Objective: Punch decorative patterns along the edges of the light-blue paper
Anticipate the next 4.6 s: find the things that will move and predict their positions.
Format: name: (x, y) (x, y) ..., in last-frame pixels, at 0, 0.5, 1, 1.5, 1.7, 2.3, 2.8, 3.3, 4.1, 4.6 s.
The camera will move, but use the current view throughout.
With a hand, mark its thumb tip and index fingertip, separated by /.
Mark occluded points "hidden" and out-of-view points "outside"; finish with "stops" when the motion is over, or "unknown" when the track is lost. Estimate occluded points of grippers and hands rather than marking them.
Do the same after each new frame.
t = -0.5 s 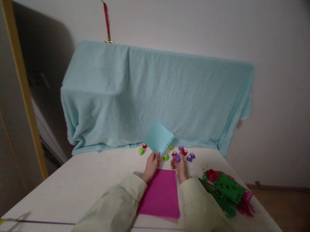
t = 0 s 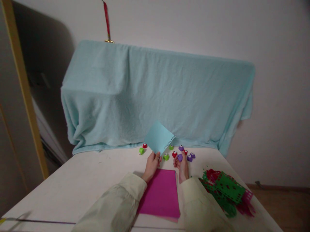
light-blue paper sheet: (159, 138) (160, 139) (165, 140) (168, 142) (172, 144) (170, 143) stops
purple craft punch: (180, 157) (172, 153) (169, 154) stops
left hand: (159, 153)/(160, 159) (160, 153)/(160, 158) (161, 153)/(162, 160) (162, 155)/(163, 161) (163, 155)/(164, 161) stops
right hand: (183, 152)/(173, 158) (170, 155)/(171, 151) (168, 157)/(168, 152) (167, 156)/(167, 154) (168, 156)/(166, 155) (168, 156)/(167, 154) (168, 156)/(166, 155) (168, 156)/(166, 156) (169, 156)/(168, 153) (169, 156)/(168, 153)

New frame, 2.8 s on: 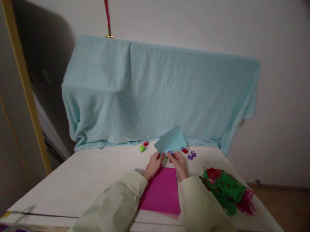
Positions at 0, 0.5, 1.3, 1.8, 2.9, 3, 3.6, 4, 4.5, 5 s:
light-blue paper sheet: (171, 140) (171, 141) (171, 141) (169, 140) (163, 138) stops
purple craft punch: (170, 153) (170, 153) (171, 154) (170, 154) (175, 152) (176, 152) (180, 153) (171, 156) (171, 157) hidden
right hand: (169, 154)/(167, 152) (169, 154)/(167, 154) (170, 154)/(169, 151) (170, 154)/(168, 151) (180, 148)/(170, 152) (181, 148)/(171, 151) (185, 148)/(174, 152) (172, 152)/(169, 154) (173, 152)/(170, 155) unknown

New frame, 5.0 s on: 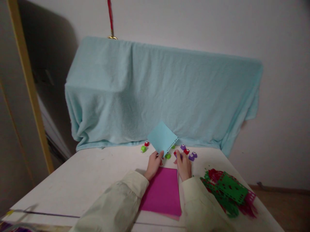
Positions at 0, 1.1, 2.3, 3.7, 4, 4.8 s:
purple craft punch: hidden (187, 156) (163, 161) (170, 153) stops

